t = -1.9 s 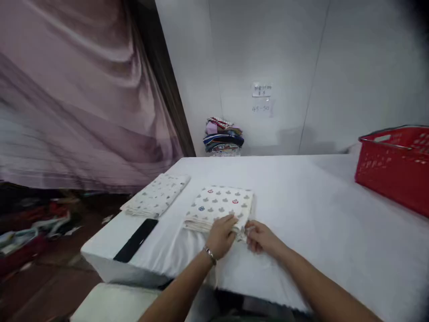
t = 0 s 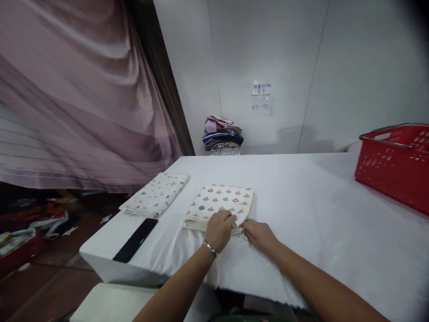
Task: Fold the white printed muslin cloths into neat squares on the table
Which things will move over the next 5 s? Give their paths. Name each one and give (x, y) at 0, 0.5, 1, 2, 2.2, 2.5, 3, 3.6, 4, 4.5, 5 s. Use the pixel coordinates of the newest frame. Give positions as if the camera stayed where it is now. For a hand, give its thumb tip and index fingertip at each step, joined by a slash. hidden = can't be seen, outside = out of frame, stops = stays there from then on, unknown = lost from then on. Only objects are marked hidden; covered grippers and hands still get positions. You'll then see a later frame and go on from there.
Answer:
left hand: (230, 223)/(237, 221) (233, 235)/(242, 226) (202, 216)/(204, 209) (189, 227)/(189, 214) (190, 223)/(191, 215) (189, 222)/(191, 215) (192, 218)/(192, 218) (191, 218)/(192, 219) (191, 217)/(192, 219) (188, 222)/(191, 218) (189, 221)/(191, 218)
right hand: (245, 230)/(239, 229) (247, 232)/(243, 232) (245, 223)/(247, 228) (238, 230)/(240, 221) (234, 233)/(236, 230) (233, 231)/(233, 229) (232, 232)/(231, 228) (231, 232)/(227, 223) (234, 228)/(224, 222) (244, 235)/(237, 232) (243, 239)/(236, 234)

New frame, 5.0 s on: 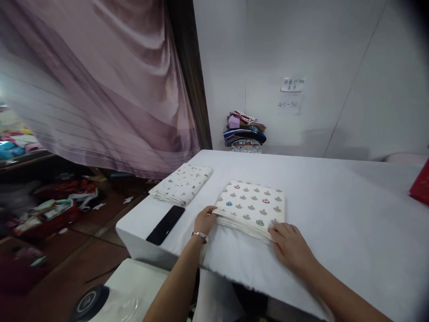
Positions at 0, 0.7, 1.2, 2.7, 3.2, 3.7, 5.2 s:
left hand: (216, 213)/(217, 210) (240, 208)/(237, 198) (242, 207)/(233, 198) (275, 239)/(276, 227) (268, 222)/(270, 223) (269, 223)/(272, 223) (269, 225)/(269, 221)
right hand: (277, 240)/(268, 233) (248, 219)/(249, 205) (251, 208)/(252, 201) (288, 211)/(290, 204) (283, 216)/(286, 207) (278, 218)/(283, 225) (274, 221)/(272, 225)

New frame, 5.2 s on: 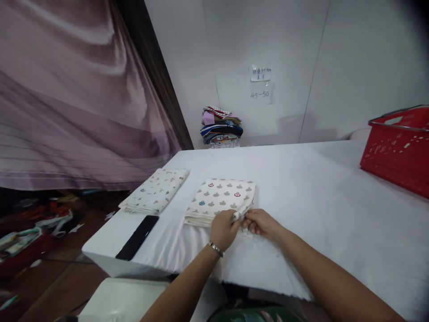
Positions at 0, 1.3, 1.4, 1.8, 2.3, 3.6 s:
left hand: (237, 220)/(238, 216) (243, 233)/(242, 217) (245, 238)/(243, 218) (239, 226)/(240, 216) (238, 226)/(240, 216) (235, 231)/(241, 216)
right hand: (244, 215)/(243, 219) (254, 216)/(253, 219) (253, 219)/(253, 223) (252, 220)/(253, 224) (246, 215)/(249, 223) (250, 219)/(251, 224)

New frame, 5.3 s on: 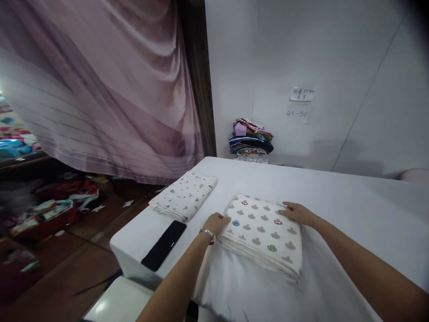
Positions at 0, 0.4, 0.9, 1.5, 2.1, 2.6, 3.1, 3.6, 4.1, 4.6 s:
white muslin cloth with grey motifs: (261, 231) (263, 236) (267, 220) (263, 219) (263, 221) (263, 219) (265, 219) (264, 218) (267, 221) (267, 223)
left hand: (229, 218)/(224, 219) (233, 219)/(228, 224) (237, 216)/(236, 223) (240, 224)/(240, 224) (239, 231)/(232, 219) (240, 223)/(238, 222) (240, 228)/(225, 218) (241, 227)/(236, 223) (238, 232)/(230, 222) (238, 232)/(229, 224)
right hand: (280, 211)/(283, 203) (281, 211)/(282, 212) (269, 200)/(267, 193) (241, 209)/(241, 199) (257, 222)/(255, 209) (300, 254)/(294, 232) (310, 251)/(303, 227) (296, 229)/(298, 228) (301, 234)/(306, 221) (300, 234)/(307, 221)

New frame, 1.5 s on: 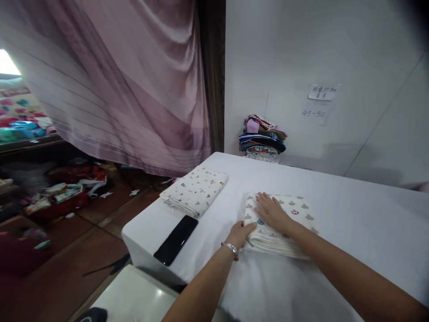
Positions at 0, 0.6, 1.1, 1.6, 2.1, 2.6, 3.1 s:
left hand: (256, 225)/(254, 225) (253, 231)/(245, 218) (256, 223)/(251, 221) (256, 229)/(238, 217) (258, 228)/(251, 223) (253, 233)/(242, 221) (253, 233)/(242, 223)
right hand: (257, 210)/(255, 198) (273, 224)/(270, 210) (320, 262)/(315, 238) (332, 260)/(325, 234) (316, 235)/(316, 234) (322, 242)/(325, 228) (322, 241)/(327, 228)

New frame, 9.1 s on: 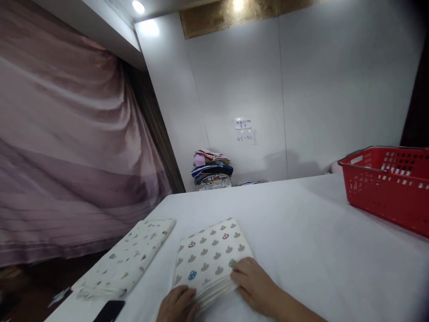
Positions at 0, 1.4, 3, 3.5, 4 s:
left hand: (197, 302)/(197, 289) (222, 281)/(224, 276) unknown
right hand: (240, 288)/(234, 286) (238, 282)/(238, 287) (256, 271)/(245, 266) (255, 271)/(253, 277) (250, 258)/(257, 266)

